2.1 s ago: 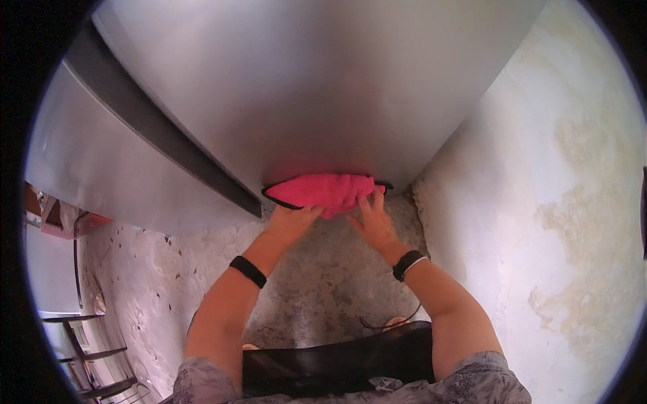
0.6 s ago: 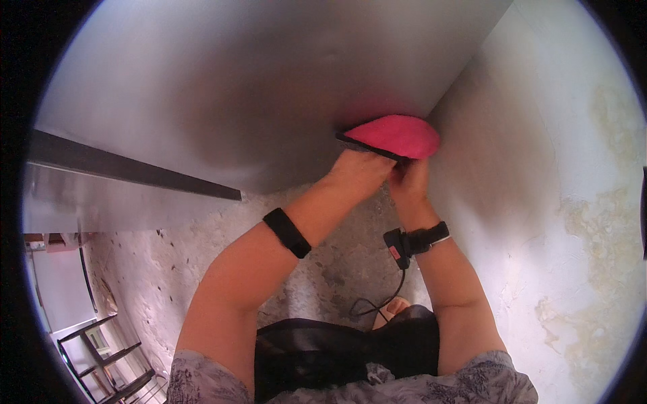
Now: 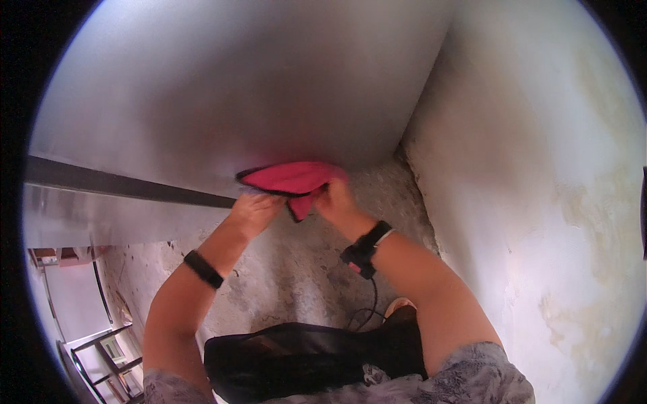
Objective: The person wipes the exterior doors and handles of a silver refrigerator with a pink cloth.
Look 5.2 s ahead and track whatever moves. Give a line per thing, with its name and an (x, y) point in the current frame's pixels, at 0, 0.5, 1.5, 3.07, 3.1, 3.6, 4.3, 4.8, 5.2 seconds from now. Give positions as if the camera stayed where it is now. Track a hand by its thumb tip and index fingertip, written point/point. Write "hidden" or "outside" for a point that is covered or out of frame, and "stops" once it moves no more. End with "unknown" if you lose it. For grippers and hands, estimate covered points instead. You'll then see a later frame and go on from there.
pink cloth with black trim: (293, 180) (343, 166) (315, 171) (121, 203) (105, 204) (151, 221) (92, 228) (178, 218) (80, 213)
left hand: (283, 196)/(294, 180) (323, 191)/(328, 183) (301, 206)/(309, 195) (146, 234)/(136, 226) (128, 233)/(118, 225) (158, 243)/(155, 240) (102, 247)/(96, 241) (191, 232)/(192, 222) (102, 228)/(83, 224)
right hand: (327, 172)/(319, 168) (361, 153)/(345, 146) (333, 154)/(316, 152) (138, 208)/(118, 205) (122, 207)/(104, 203) (167, 231)/(149, 227) (108, 241)/(99, 237) (187, 231)/(177, 229) (103, 217)/(82, 213)

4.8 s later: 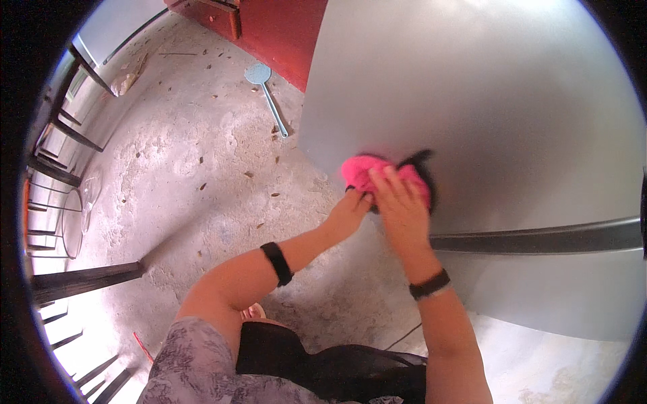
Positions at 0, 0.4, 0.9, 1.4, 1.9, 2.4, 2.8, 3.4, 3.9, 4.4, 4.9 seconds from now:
pink cloth with black trim: (382, 176) (496, 96) (426, 191) (406, 151) (404, 82) (326, 79) (343, 175) (310, 151) (386, 213) (349, 174) (416, 235)
left hand: (369, 196)/(368, 185) (462, 135)/(475, 91) (398, 224)/(412, 200) (398, 178)/(385, 150) (404, 114)/(390, 84) (305, 99)/(308, 88) (348, 184)/(355, 179) (307, 154)/(316, 150) (382, 218)/(390, 214) (347, 175)/(354, 170) (412, 237)/(420, 233)
right hand: (382, 202)/(377, 185) (478, 143)/(507, 117) (435, 227)/(440, 209) (406, 187)/(403, 167) (408, 129)/(411, 95) (323, 110)/(320, 89) (344, 190)/(339, 173) (314, 166)/(311, 156) (389, 231)/(383, 217) (356, 196)/(352, 181) (418, 254)/(415, 239)

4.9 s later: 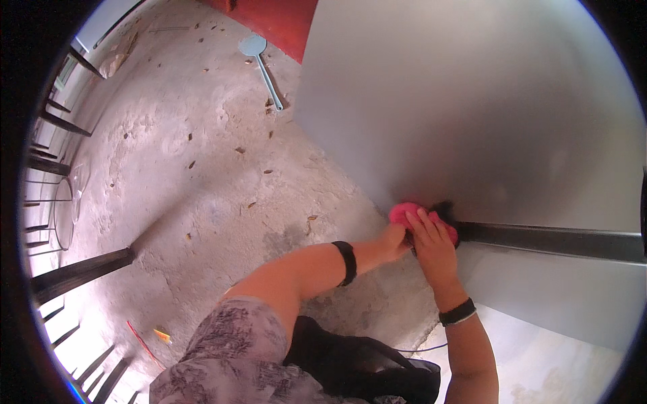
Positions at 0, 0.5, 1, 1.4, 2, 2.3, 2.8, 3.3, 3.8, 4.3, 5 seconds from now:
pink cloth with black trim: (417, 218) (381, 179) (515, 160) (444, 195) (403, 241) (418, 211) (482, 218) (470, 201) (428, 213) (570, 210) (418, 216)
left hand: (412, 221)/(420, 216) (368, 168)/(377, 164) (494, 184)/(487, 140) (428, 206)/(432, 181) (400, 252)/(422, 246) (420, 245)/(439, 240) (459, 247)/(483, 242) (443, 225)/(466, 223) (414, 230)/(437, 222) (551, 241)/(573, 232) (411, 219)/(427, 213)
right hand: (418, 239)/(416, 223) (378, 200)/(379, 176) (506, 199)/(519, 178) (442, 225)/(449, 214) (383, 236)/(385, 225) (396, 210)/(397, 202) (453, 216)/(461, 203) (439, 197)/(452, 189) (408, 207)/(409, 199) (526, 219)/(532, 200) (402, 214)/(401, 205)

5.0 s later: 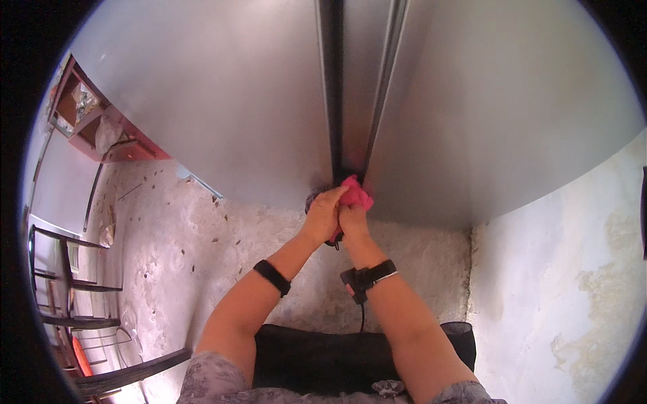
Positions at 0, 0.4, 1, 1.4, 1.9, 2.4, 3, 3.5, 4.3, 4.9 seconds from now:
pink cloth with black trim: (349, 195) (377, 107) (433, 147) (400, 206) (374, 250) (453, 238) (363, 226) (388, 224) (449, 193) (446, 191)
left hand: (336, 202)/(346, 188) (340, 126)/(356, 91) (397, 179)/(410, 164) (376, 220)/(382, 206) (380, 236)/(378, 236) (458, 243)/(457, 241) (357, 222)/(359, 216) (387, 229)/(387, 224) (430, 208)/(422, 199) (429, 256)/(422, 199)
right hand: (339, 204)/(338, 197) (366, 139)/(368, 112) (423, 172)/(434, 149) (409, 223)/(405, 210) (378, 252)/(370, 243) (473, 232)/(464, 228) (367, 227)/(362, 224) (396, 228)/(393, 225) (466, 203)/(484, 175) (497, 240)/(507, 194)

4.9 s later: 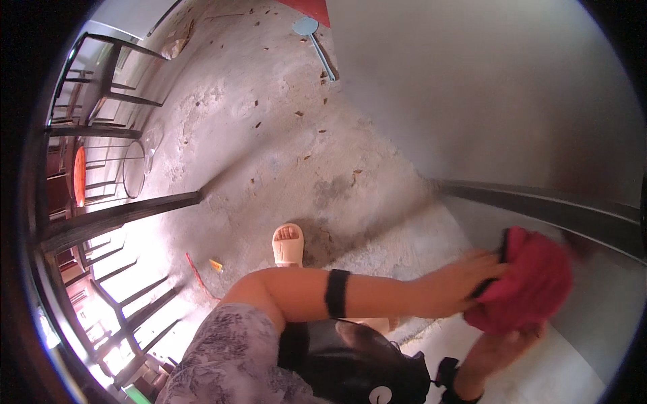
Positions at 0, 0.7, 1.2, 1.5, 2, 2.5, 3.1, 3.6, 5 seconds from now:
pink cloth with black trim: (524, 281) (553, 364) hidden hidden hidden (568, 22) (573, 51) outside hidden
left hand: (482, 303)/(510, 270) outside/(518, 393) unknown
right hand: (517, 335)/(540, 314) outside/(549, 395) unknown

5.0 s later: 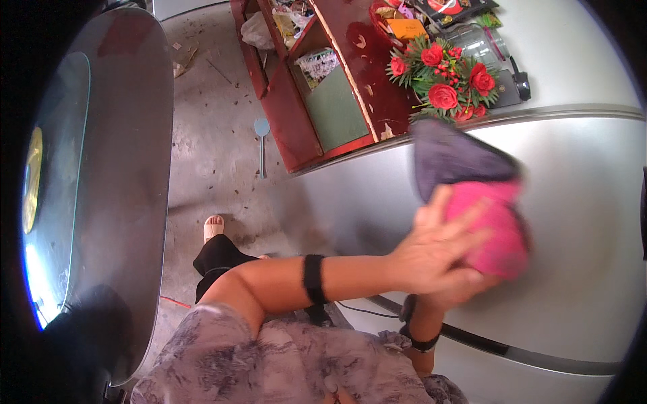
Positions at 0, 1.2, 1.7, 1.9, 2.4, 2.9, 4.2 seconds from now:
pink cloth with black trim: (475, 202) (598, 251) (393, 225) (486, 233) (443, 294) (463, 282) (517, 151)
left hand: (462, 265)/(476, 225) (564, 282)/(584, 279) (371, 227)/(390, 234) (462, 228)/(487, 214) (439, 307)/(452, 306) (441, 272)/(471, 266) (494, 153)/(520, 131)
right hand: (437, 255)/(460, 253) (543, 277)/(569, 280) (378, 258)/(405, 249) (444, 268)/(482, 276) (411, 290)/(433, 299) (439, 291)/(472, 313) (484, 199)/(513, 181)

